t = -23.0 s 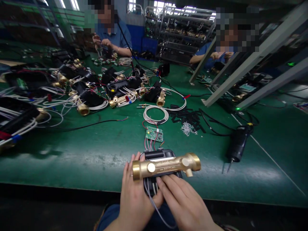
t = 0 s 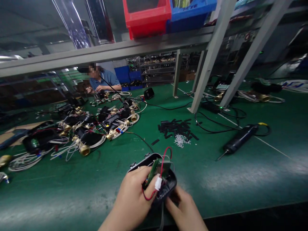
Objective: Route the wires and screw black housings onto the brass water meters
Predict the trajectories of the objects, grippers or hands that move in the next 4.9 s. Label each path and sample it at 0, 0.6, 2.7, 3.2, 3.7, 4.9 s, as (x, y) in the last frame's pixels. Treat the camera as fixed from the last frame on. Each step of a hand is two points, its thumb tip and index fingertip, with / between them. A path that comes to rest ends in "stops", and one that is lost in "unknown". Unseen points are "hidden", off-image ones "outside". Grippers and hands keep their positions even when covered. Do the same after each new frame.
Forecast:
green circuit board with wires: (158, 169) (157, 172) (131, 182) (136, 149) (149, 154) (147, 150)
left hand: (158, 175)/(160, 186) (155, 177)/(155, 187) (130, 183)/(132, 188) (132, 151)/(141, 149) (143, 153)/(151, 152) (151, 203)/(146, 176)
right hand: (162, 193)/(159, 188) (161, 186)/(157, 196) unknown

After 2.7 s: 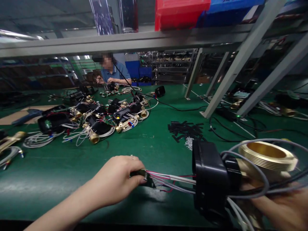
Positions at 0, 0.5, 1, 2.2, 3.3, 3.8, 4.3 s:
brass water meter with black housing: hidden hidden (167, 185) (169, 178) (159, 180) (169, 182) (170, 179)
green circuit board with wires: (146, 177) (147, 144) (158, 151) (157, 147) stops
left hand: (143, 178)/(145, 183) (142, 146)/(151, 145) (151, 149)/(159, 150) (159, 200)/(155, 173) unknown

